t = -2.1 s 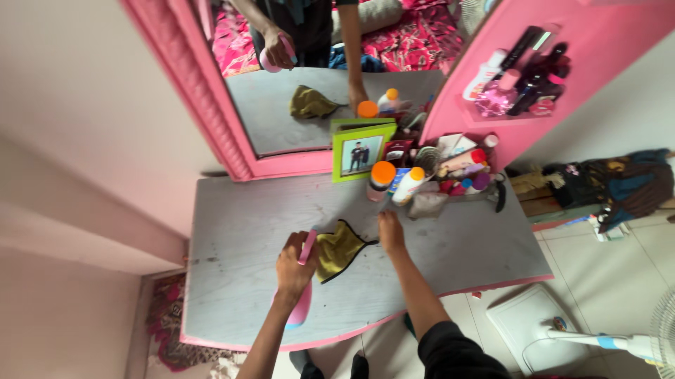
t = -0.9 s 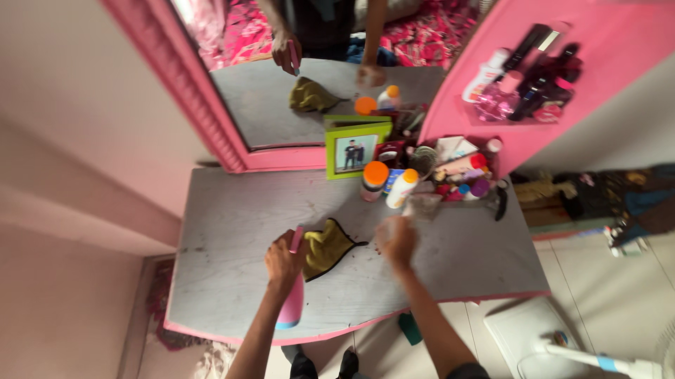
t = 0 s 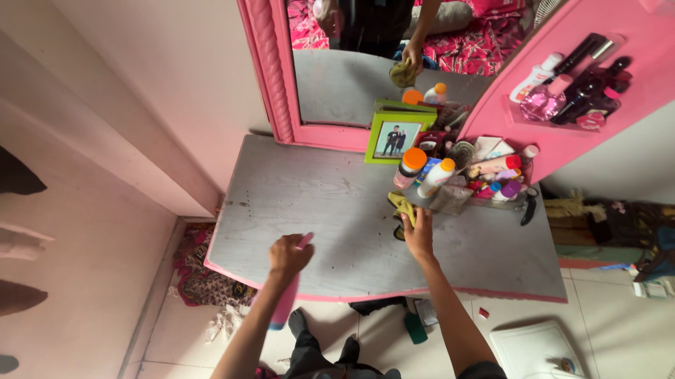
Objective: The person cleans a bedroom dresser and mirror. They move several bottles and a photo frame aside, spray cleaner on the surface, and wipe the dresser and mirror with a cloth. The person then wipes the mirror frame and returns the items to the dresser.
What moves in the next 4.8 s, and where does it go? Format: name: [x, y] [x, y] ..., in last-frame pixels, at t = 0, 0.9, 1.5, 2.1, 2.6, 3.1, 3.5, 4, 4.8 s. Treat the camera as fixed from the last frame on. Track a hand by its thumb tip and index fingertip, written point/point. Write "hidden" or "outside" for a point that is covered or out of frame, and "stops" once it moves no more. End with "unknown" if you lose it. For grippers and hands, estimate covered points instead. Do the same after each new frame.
pink spray bottle: [287, 295] [426, 317] [353, 271] [299, 240] [304, 221] [245, 213] [237, 205] [202, 218] [165, 268]
yellow-green cloth: [403, 212] [558, 304] [451, 250] [374, 201] [357, 191] [319, 164] [333, 180] [236, 129] [205, 152]
left hand: [304, 246]/[307, 245] [470, 292]/[467, 291] [378, 231]/[374, 226] [311, 202]/[308, 200] [310, 186]/[310, 180] [249, 180]/[249, 173] [241, 171]/[236, 163] [193, 186]/[192, 184] [141, 242]/[135, 241]
right hand: [402, 214]/[412, 211] [552, 301]/[557, 306] [441, 238]/[463, 229] [366, 207]/[372, 190] [347, 203]/[355, 192] [312, 182]/[318, 173] [319, 183]/[323, 172] [241, 135]/[237, 125] [207, 165]/[198, 155]

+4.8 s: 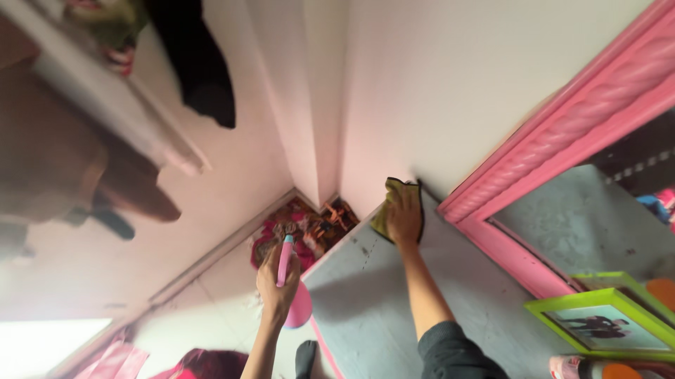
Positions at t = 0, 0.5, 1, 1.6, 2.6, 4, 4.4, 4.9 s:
pink spray bottle: [295, 295] [278, 319] [278, 307] [304, 282] [342, 294] [369, 292] [387, 285] [375, 290]
yellow-green cloth: [400, 211] [330, 316] [324, 252] [394, 331] [399, 275] [421, 246] [448, 278] [461, 325]
left hand: [293, 256]/[289, 250] [270, 283]/[265, 276] [276, 282]/[268, 273] [302, 259]/[296, 248] [346, 273]/[341, 263] [372, 270]/[374, 264] [394, 266]/[391, 256] [381, 270]/[381, 261]
right hand: [381, 209]/[380, 195] [320, 330]/[310, 311] [309, 262]/[312, 240] [376, 338]/[384, 315] [384, 279]/[389, 260] [415, 244]/[417, 229] [427, 271]/[438, 254] [451, 321]/[462, 306]

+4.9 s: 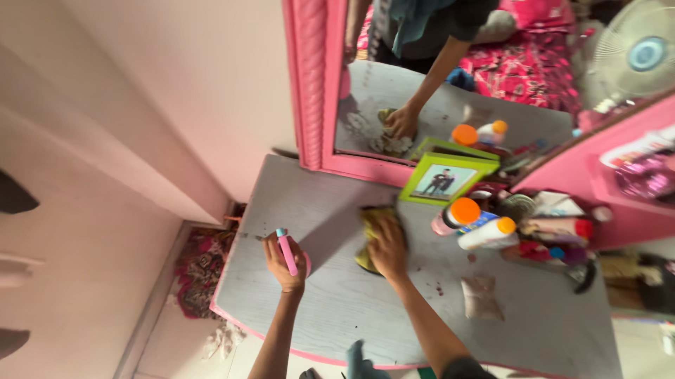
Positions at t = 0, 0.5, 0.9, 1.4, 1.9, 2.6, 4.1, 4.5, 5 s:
pink spray bottle: [295, 259] [273, 296] [281, 305] [265, 316] [359, 274] [349, 270] stops
yellow-green cloth: [381, 238] [310, 272] [423, 304] [291, 334] [471, 371] [462, 336] [461, 293] [582, 343] [560, 341]
small beige pouch: [482, 298] [482, 298] [482, 298] [482, 298] [482, 298] [482, 298] [408, 249] [413, 248] [438, 253]
left hand: [289, 239]/[283, 231] [265, 272]/[262, 266] [278, 281]/[276, 275] [256, 295]/[253, 289] [381, 262]/[366, 251] [451, 321]/[428, 295] [432, 271]/[404, 246] [429, 270]/[410, 242] [448, 275]/[436, 244]
right hand: [373, 240]/[374, 223] [306, 263]/[305, 240] [408, 305]/[418, 286] [292, 352]/[273, 336] [454, 362]/[465, 355] [454, 339]/[454, 325] [455, 303]/[462, 281] [564, 337]/[581, 325] [555, 333]/[569, 325]

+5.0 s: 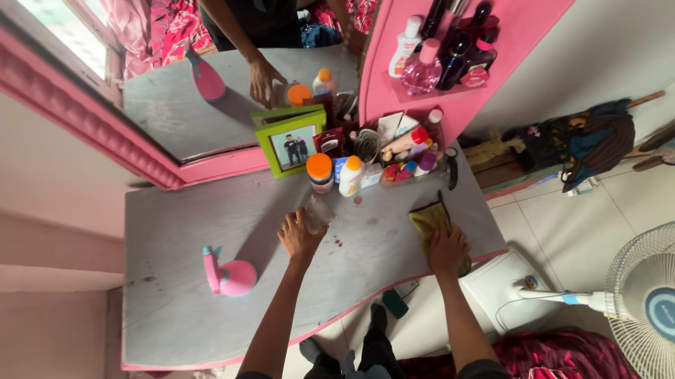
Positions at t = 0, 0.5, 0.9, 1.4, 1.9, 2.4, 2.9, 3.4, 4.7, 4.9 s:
yellow-green cloth: [437, 234] [442, 227] [401, 218] [392, 229] [351, 222] [327, 246] [404, 239] hidden [468, 229] [468, 229]
small beige pouch: [317, 213] [317, 216] [317, 215] [311, 220] [280, 217] [284, 215] [359, 216] [405, 218] [393, 204] [385, 205]
left hand: [325, 230]/[301, 209] [366, 203]/[358, 200] [331, 212]/[327, 212] [311, 215]/[302, 212] [280, 220]/[273, 220] [284, 218]/[276, 216] [360, 223]/[355, 219] [404, 221]/[400, 217] [390, 208]/[387, 207] [379, 208]/[374, 206]
right hand: [430, 229]/[440, 216] [417, 226]/[421, 205] [373, 220]/[373, 199] [377, 237]/[369, 219] [327, 223]/[333, 203] [312, 264]/[300, 247] [400, 248]/[401, 234] [519, 219]/[518, 220] [410, 212]/[413, 199] [392, 208]/[395, 205]

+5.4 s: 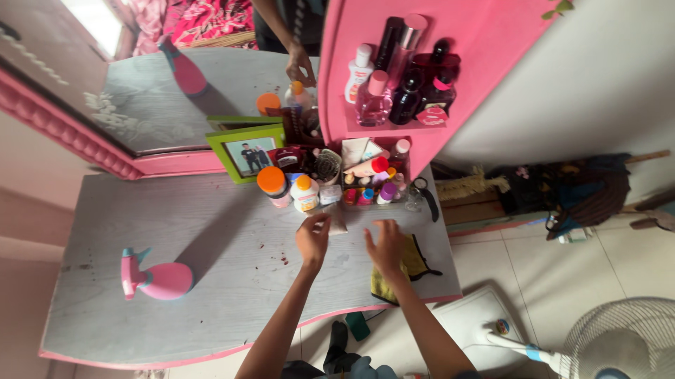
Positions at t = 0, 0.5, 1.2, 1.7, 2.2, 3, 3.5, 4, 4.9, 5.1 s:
yellow-green cloth: [402, 268] [397, 266] [438, 266] [386, 267] [447, 251] [442, 182] [446, 258] [446, 279] [226, 211] [218, 206]
small beige pouch: [333, 220] [318, 222] [326, 220] stops
left hand: [329, 221]/[325, 215] [346, 209]/[346, 202] [321, 246]/[324, 233] [339, 244]/[346, 235] [443, 207]/[455, 195] [421, 205]/[424, 197] [418, 219]/[435, 206] [358, 253]/[370, 230] [158, 297]/[120, 300] [146, 279]/[109, 266]
right hand: [367, 232]/[375, 224] [374, 261]/[387, 238] [426, 261]/[436, 251] [372, 281]/[372, 262] [438, 248]/[448, 236] [439, 179]/[438, 167] [430, 255]/[438, 240] [439, 277]/[443, 262] [231, 198]/[226, 182] [212, 204]/[219, 186]

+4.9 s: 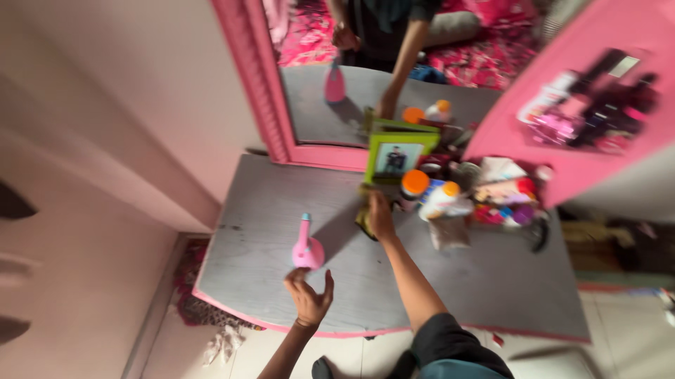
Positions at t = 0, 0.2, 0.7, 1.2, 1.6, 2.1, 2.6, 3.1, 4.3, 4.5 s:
pink spray bottle: [307, 248] [308, 252] [219, 280] [239, 270] [189, 303] [179, 314] outside outside outside outside
yellow-green cloth: [370, 212] [365, 206] [213, 349] [361, 234] [223, 353] [239, 378] [239, 378] [239, 378] [208, 366] [192, 365]
left hand: [326, 271]/[306, 264] [314, 253]/[292, 235] [211, 268]/[199, 270] [232, 259]/[220, 264] [178, 293]/[165, 298] [165, 311]/[153, 317] outside outside outside outside
right hand: [371, 202]/[369, 187] [352, 203]/[362, 189] [219, 318]/[212, 307] [357, 243]/[361, 224] [222, 335]/[202, 333] [288, 274]/[282, 261] [218, 365]/[198, 364] [203, 342]/[190, 331] [161, 370]/[150, 373] [138, 370]/[134, 369]

